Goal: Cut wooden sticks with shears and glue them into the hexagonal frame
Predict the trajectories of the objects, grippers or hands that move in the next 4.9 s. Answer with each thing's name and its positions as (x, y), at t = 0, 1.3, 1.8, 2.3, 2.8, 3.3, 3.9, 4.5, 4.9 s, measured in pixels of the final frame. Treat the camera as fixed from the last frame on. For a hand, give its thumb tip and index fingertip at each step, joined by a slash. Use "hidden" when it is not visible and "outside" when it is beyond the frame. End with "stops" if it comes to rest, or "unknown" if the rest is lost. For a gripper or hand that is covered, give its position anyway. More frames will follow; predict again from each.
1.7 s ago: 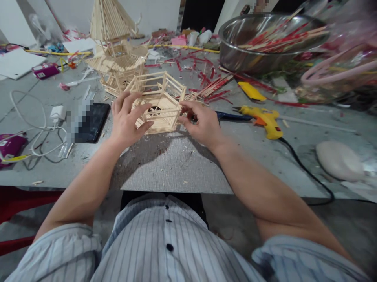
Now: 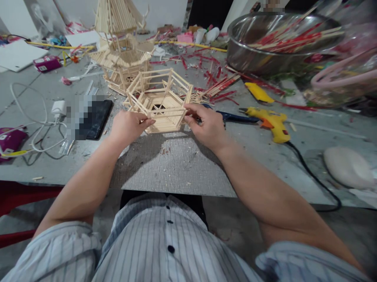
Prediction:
yellow hot glue gun: (272, 122) (272, 122) (272, 122) (272, 122) (272, 122) (274, 119) (234, 112) (200, 129) (199, 130)
right hand: (186, 118)/(179, 108) (168, 118)/(171, 117) (170, 117)/(171, 118) (170, 118)/(170, 116) (267, 108)/(269, 104) (256, 113)/(259, 115) (224, 124)/(227, 120) (187, 140)/(188, 132) (188, 140)/(187, 134)

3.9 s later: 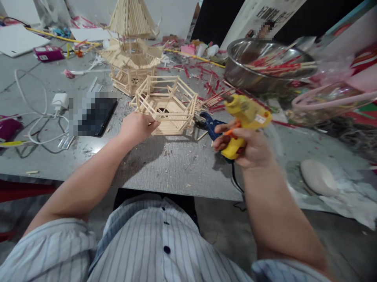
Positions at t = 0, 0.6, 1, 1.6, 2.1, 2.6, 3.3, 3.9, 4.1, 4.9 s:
yellow hot glue gun: (244, 120) (207, 133) (206, 134) (200, 135) (192, 134) stops
right hand: (228, 131)/(230, 128) (191, 143)/(192, 135) (191, 144)/(191, 138) (189, 144)/(189, 138) (182, 142)/(182, 135) stops

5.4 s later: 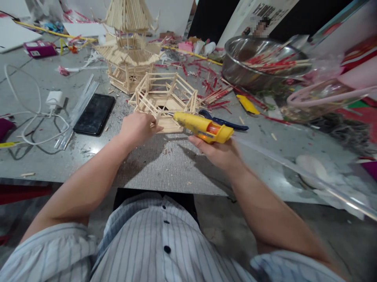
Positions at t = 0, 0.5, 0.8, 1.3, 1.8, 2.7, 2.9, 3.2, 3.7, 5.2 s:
yellow hot glue gun: (206, 128) (197, 126) (197, 126) (195, 129) (197, 126) (210, 127) (230, 129) (228, 131) stops
right hand: (188, 138)/(191, 134) (182, 136)/(184, 131) (182, 136)/(185, 132) (182, 137)/(184, 132) (182, 135)/(185, 130) (192, 134)/(197, 138) (206, 135)/(211, 141) (209, 138)/(211, 140) (206, 137)/(210, 136) (208, 137)/(215, 140)

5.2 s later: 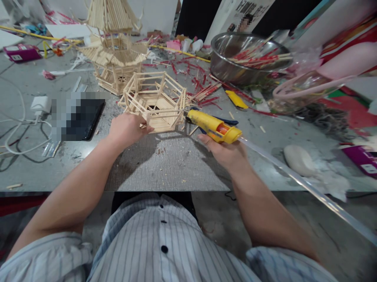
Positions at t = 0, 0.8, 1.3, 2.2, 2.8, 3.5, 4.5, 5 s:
yellow hot glue gun: (215, 128) (209, 131) (184, 127) (182, 128) (182, 127) (183, 128) (218, 129) (214, 128)
right hand: (198, 134)/(205, 138) (191, 139)/(200, 144) (171, 137)/(173, 127) (169, 138)/(171, 130) (169, 137)/(171, 128) (169, 138)/(171, 130) (200, 136)/(208, 145) (196, 136)/(203, 144)

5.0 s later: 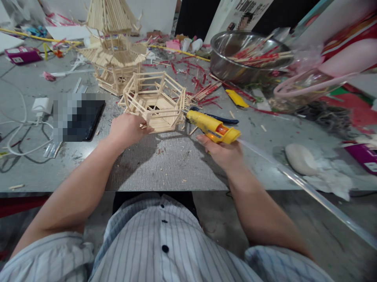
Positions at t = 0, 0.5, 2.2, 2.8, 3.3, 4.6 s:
yellow hot glue gun: (214, 128) (213, 130) hidden (254, 125) stops
left hand: (149, 129)/(144, 129) (149, 129)/(144, 128) (116, 101)/(119, 107) (116, 104)/(119, 106) (113, 108)/(118, 102) (125, 114)/(125, 105)

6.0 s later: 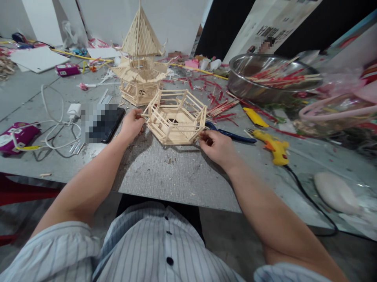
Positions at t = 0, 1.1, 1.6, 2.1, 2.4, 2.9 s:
wooden stick pagoda model: (141, 63) (141, 63) (141, 63) (141, 63) (141, 62) (145, 56)
left hand: (143, 122)/(143, 112) (141, 121)/(142, 113) (139, 117)/(141, 112) (134, 102)/(137, 99) (135, 103)/(140, 101) (136, 93)/(141, 90)

